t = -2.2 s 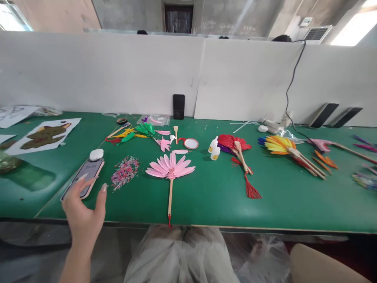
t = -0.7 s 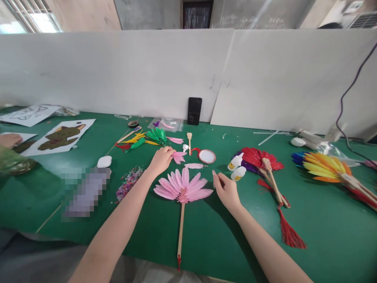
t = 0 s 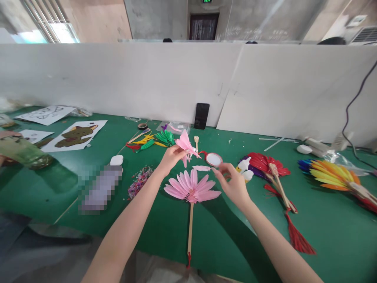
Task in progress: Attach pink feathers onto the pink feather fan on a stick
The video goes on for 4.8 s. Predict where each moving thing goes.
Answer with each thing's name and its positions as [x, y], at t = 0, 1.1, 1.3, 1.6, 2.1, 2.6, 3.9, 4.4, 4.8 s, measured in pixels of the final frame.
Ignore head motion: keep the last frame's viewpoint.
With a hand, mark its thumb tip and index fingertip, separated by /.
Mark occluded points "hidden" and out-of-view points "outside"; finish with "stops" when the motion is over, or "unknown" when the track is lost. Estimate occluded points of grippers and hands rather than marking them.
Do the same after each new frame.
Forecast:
bunch of pink feathers: [186, 145] [212, 154] [216, 157] [212, 167] stops
single pink feather: hidden [179, 143] [173, 139] [173, 137] [199, 157] [197, 161] [202, 164] stops
left hand: [189, 151]/[189, 151] [178, 150]/[177, 149] [176, 147]/[175, 146] [177, 143]/[177, 143] [201, 162]/[201, 166] [204, 165]/[197, 172] [206, 170]/[203, 176] stops
right hand: [215, 170]/[217, 168] [212, 165]/[214, 166] [218, 166]/[218, 165] [220, 166]/[223, 159] [203, 177]/[198, 177] [198, 183]/[202, 184] [195, 191]/[188, 190] [195, 188]/[187, 186] [196, 191]/[189, 187]

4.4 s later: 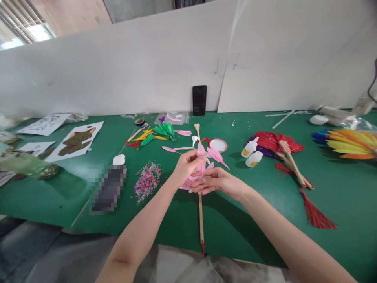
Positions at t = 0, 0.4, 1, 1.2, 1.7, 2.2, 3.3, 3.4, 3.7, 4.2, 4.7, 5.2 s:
single pink feather: [201, 152] [202, 153] [196, 150] [197, 151] [196, 150] [197, 149] [196, 149] [196, 149] [196, 149] [193, 147] [194, 147] [188, 145]
left hand: [207, 156]/[205, 162] [208, 158]/[204, 164] [202, 150]/[200, 158] [208, 156]/[206, 159] [207, 157]/[207, 159] [209, 158]/[209, 159] [206, 156]/[209, 158] [206, 155]/[208, 158] [205, 156]/[207, 158] [203, 152]/[204, 156] [204, 152]/[206, 157] [198, 148]/[202, 152]
right hand: [199, 180]/[191, 178] [201, 183]/[193, 179] [199, 172]/[197, 177] [199, 175]/[197, 175] [200, 175]/[202, 177] [204, 181]/[203, 177] [203, 187]/[199, 177] [202, 181]/[199, 175] [202, 175]/[203, 179] [205, 173]/[203, 177] [203, 173]/[205, 181] [206, 165]/[207, 174]

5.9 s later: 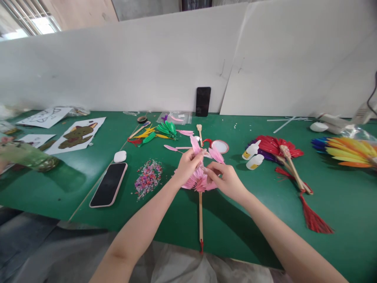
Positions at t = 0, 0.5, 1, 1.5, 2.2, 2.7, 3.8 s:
right hand: [204, 170]/[209, 179] [209, 174]/[211, 182] [205, 163]/[205, 171] [204, 167]/[202, 175] [207, 164]/[209, 175] [207, 166]/[203, 173] [206, 166]/[206, 175]

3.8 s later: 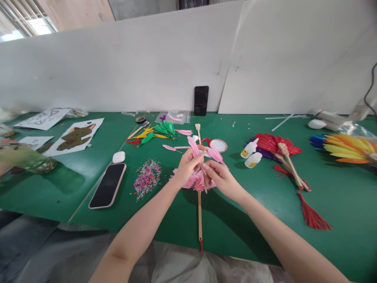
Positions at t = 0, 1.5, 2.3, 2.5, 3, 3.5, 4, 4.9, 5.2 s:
left hand: [206, 153]/[207, 150] [209, 155]/[207, 143] [207, 155]/[206, 144] [207, 154]/[206, 144] [207, 154]/[204, 143] [208, 154]/[206, 144] [208, 154]/[204, 141] [206, 149]/[207, 150] [206, 152]/[203, 156]
right hand: [204, 166]/[204, 174] [205, 167]/[210, 177] [206, 165]/[208, 173] [206, 164]/[208, 173] [203, 167]/[205, 172] [205, 165]/[209, 174] [212, 160]/[214, 170] [201, 169]/[202, 173] [202, 166]/[202, 173]

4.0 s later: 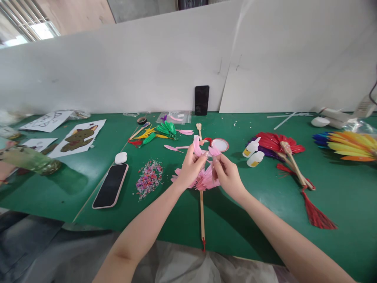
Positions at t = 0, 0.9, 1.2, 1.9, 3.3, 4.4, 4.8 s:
left hand: [210, 153]/[205, 141] [208, 149]/[209, 149] [208, 151]/[205, 155] [210, 154]/[207, 159] [211, 154]/[208, 159] [210, 153]/[207, 156] [212, 155]/[209, 159]
right hand: [213, 159]/[216, 169] [203, 168]/[204, 172] [204, 165]/[203, 173] [205, 171]/[203, 177] [206, 165]/[208, 179] [206, 166]/[206, 176] [205, 168]/[207, 179]

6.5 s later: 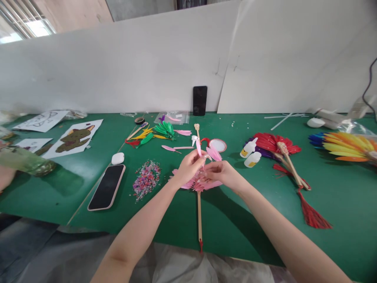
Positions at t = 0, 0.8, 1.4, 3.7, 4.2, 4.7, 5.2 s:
single pink feather: [199, 148] [200, 148] [201, 149] [189, 147] [201, 156] [202, 156] [203, 160]
left hand: [208, 156]/[208, 157] [207, 157]/[210, 159] [208, 157]/[210, 159] [195, 153]/[194, 159] [204, 162]/[201, 164] [204, 161]/[201, 163] [206, 166]/[202, 168]
right hand: [202, 175]/[201, 172] [200, 177]/[201, 175] [201, 180]/[202, 176] [160, 184]/[147, 178] [230, 245]/[223, 221] [200, 217]/[200, 194] [191, 209]/[196, 185]

